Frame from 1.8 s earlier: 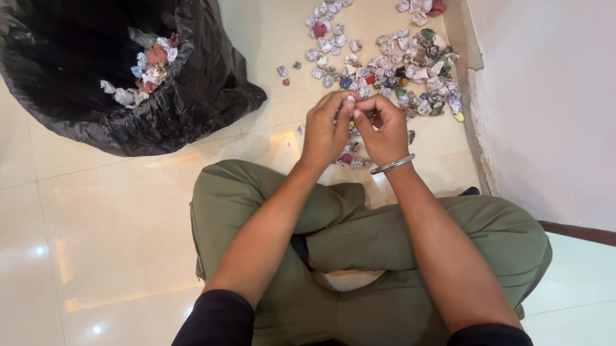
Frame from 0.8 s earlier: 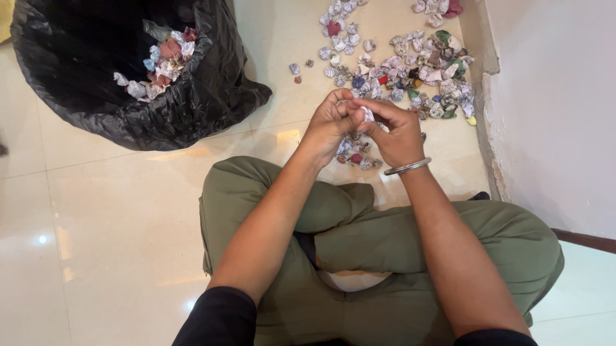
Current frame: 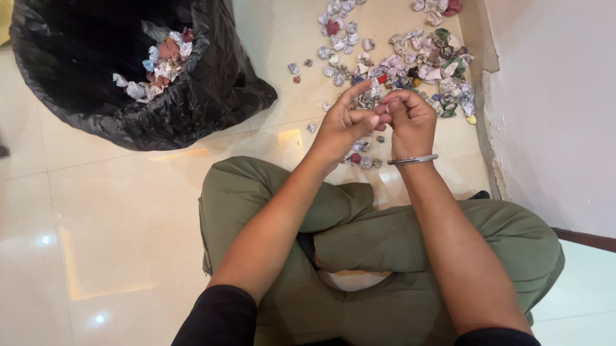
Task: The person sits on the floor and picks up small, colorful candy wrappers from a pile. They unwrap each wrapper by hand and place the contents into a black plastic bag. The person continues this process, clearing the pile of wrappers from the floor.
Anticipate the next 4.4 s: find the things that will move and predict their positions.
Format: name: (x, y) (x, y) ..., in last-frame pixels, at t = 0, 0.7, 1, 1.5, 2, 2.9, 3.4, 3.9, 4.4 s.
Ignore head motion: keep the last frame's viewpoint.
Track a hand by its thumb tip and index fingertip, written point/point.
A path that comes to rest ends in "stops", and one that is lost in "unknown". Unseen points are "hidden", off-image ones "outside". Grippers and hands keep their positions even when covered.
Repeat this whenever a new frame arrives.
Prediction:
small white wrapper: (382, 111) (375, 114) (369, 113) (311, 71) hidden hidden hidden hidden hidden
small bunch of grey-white wrappers: hidden hidden hidden hidden hidden hidden (377, 162) (371, 153) (377, 142)
left hand: (377, 117)/(367, 82) (382, 123)/(382, 103) (377, 118)/(379, 103) (316, 74)/(320, 63) (323, 86)/(329, 63) (376, 120)/(384, 109) (333, 67)/(334, 50) (248, 63)/(250, 49) (319, 138)/(325, 111)
right hand: (390, 98)/(384, 100) (387, 106)/(367, 90) (379, 107)/(366, 92) (383, 100)/(374, 93) (414, 86)/(412, 80) (433, 82)/(432, 78) (406, 96)/(404, 92) (366, 167)/(367, 143) (374, 150)/(373, 138)

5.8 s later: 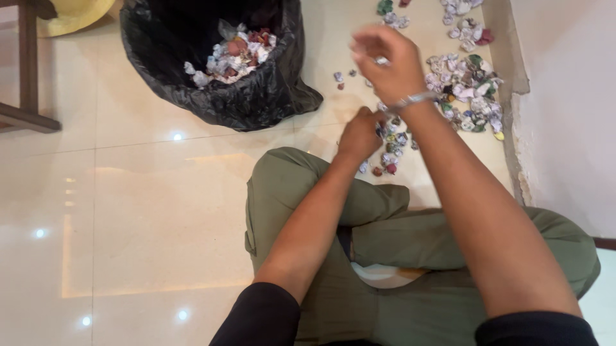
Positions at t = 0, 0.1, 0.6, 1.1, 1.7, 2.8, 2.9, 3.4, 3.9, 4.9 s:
bunch of blue and white wrappers: (381, 127) (375, 121) (344, 73) (276, 36) hidden hidden hidden hidden hidden hidden
bunch of white and red wrappers: (385, 165) (385, 165) (386, 169) (383, 174) (384, 167) (260, 14) (251, 46) hidden hidden hidden
small pale lilac wrapper: hidden hidden hidden hidden (357, 127) hidden hidden hidden (379, 97) hidden
small bunch of printed wrappers: hidden hidden hidden hidden hidden hidden hidden (398, 152) (402, 152) (405, 138)
left hand: (376, 138)/(382, 124) (375, 129)/(379, 115) (351, 79)/(356, 59) (282, 30)/(267, 4) (321, 48)/(323, 31) (358, 130)/(356, 130) (356, 131)/(355, 130) (358, 128)/(361, 127) (377, 108)/(378, 91) (386, 152)/(386, 127)
right hand: (355, 56)/(357, 37) (391, 84)/(393, 74) (384, 176)/(367, 157) (387, 175)/(369, 170) (390, 167)/(379, 167) (255, 26)/(250, 3) (257, 29)/outside (409, 111)/(408, 106) (402, 162)/(403, 149) (405, 146)/(408, 136)

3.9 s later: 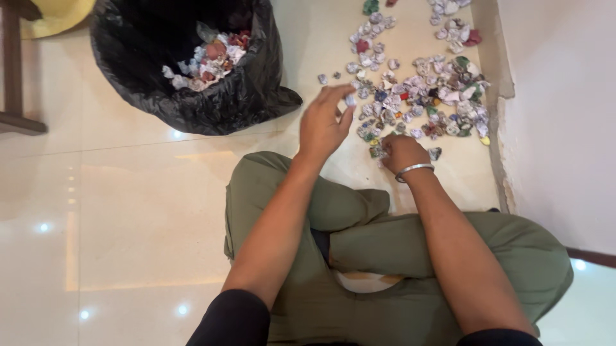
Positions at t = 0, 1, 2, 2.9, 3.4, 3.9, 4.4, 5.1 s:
small bunch of printed wrappers: (384, 152) (385, 138) hidden hidden hidden hidden hidden hidden
green patterned wrapper bunch: hidden (371, 139) hidden (224, 37) (225, 54) (225, 70) hidden hidden
yellow-green wrapper bunch: hidden hidden hidden (366, 161) (367, 153) (380, 114) hidden hidden
white and yellow wrapper bunch: hidden hidden hidden hidden (362, 126) (371, 125) (332, 102) (233, 42)
left hand: (351, 110)/(351, 93) (368, 153)/(368, 127) (364, 137)/(367, 131) (233, 25)/outside (360, 130)/(368, 120) (375, 155)/(375, 142) (384, 134)/(385, 124) (250, 44)/(245, 35)
right hand: (385, 162)/(386, 149) (386, 147)/(388, 136) (340, 77)/(339, 63) (370, 176)/(366, 155) (371, 163)/(366, 159) (371, 118)/(376, 109) (202, 51)/(196, 26) (412, 155)/(419, 145)

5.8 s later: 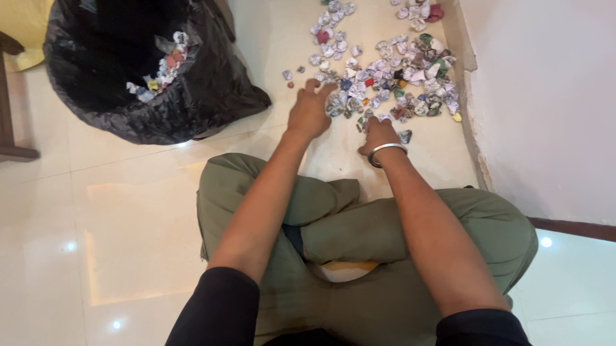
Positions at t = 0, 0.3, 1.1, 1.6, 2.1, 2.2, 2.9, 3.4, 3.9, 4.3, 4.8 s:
bunch of white printed wrappers: (336, 104) (343, 112) (175, 23) hidden hidden hidden hidden hidden hidden hidden hidden
small grey-green wrapper bunch: (365, 121) (359, 126) (364, 125) (368, 137) (287, 64) (239, 42) hidden hidden hidden hidden hidden
left hand: (324, 117)/(334, 84) (335, 122)/(344, 104) (173, 33)/(151, 6) (289, 100)/(280, 79) (325, 143)/(319, 132) (325, 142)/(321, 130) (321, 127)/(317, 114) (312, 81)/(292, 58) (353, 106)/(345, 73) (360, 102)/(345, 71) (355, 95)/(345, 70)
right hand: (360, 154)/(369, 130) (358, 153)/(363, 130) (368, 143)/(362, 138) (368, 148)/(361, 140) (265, 72)/(263, 57) (215, 52)/(210, 38) (367, 109)/(373, 92) (393, 102)/(428, 84) (362, 100)/(378, 75) (371, 85)/(369, 75) (380, 81)/(371, 69)

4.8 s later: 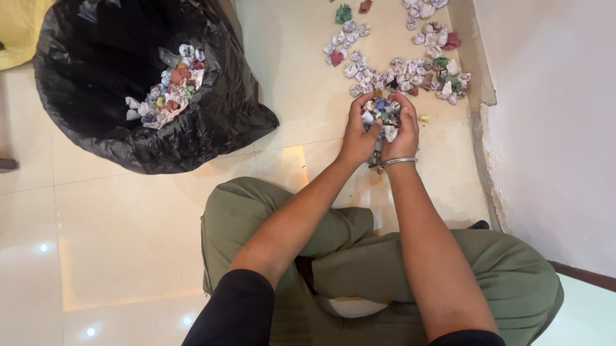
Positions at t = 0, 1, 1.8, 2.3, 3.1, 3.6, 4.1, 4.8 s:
handful of mostly white wrappers: (381, 115) (200, 44) hidden hidden hidden hidden hidden hidden
small bunch of white and green wrappers: hidden (387, 128) (380, 137) (376, 139) (154, 85) hidden hidden hidden
handful of white, blue and brown wrappers: hidden (364, 141) (364, 141) (364, 141) (373, 143) (378, 144) (375, 123) (364, 115)
left hand: (379, 121)/(371, 95) (195, 52)/(183, 29) (327, 151)/(330, 128) (335, 153)/(345, 142) (349, 152)/(356, 136) (352, 150)/(357, 122) (367, 128)/(369, 111) (335, 103)/(355, 89)
right hand: (408, 108)/(398, 94) (393, 122)/(393, 113) (374, 138)/(377, 125) (374, 145)/(370, 132) (200, 61)/(199, 15) (404, 140)/(419, 132) (379, 134)/(381, 121) (395, 110)/(377, 96)

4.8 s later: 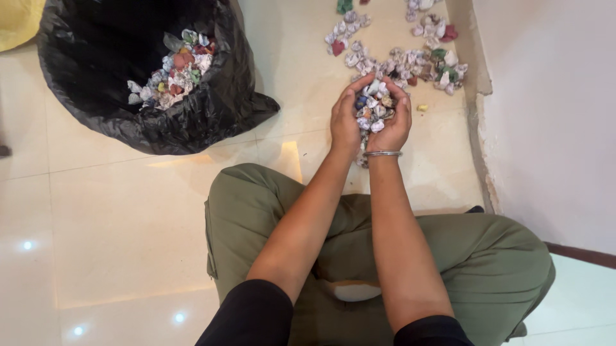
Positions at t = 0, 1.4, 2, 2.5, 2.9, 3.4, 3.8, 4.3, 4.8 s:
handful of white, blue and brown wrappers: (373, 106) (192, 71) (192, 71) hidden hidden hidden hidden hidden hidden
handful of white, green and red wrappers: (395, 65) (395, 65) (395, 65) (398, 83) (394, 95) (379, 77) (240, 29) (162, 66) (181, 79)
left hand: (349, 91)/(369, 78) (86, 39)/(97, 2) (340, 34)/(344, 28) (372, 71)/(366, 56) (390, 81)/(394, 71) (358, 59)/(380, 43) (182, 24)/outside (84, 65)/(107, 34) (84, 67)/(108, 45)
right hand: (406, 99)/(390, 85) outside/(181, 4) (452, 52)/(446, 52) (433, 77)/(436, 69) (409, 83)/(400, 74) (416, 56)/(391, 45) outside (158, 29)/(132, 38) (161, 35)/(137, 45)

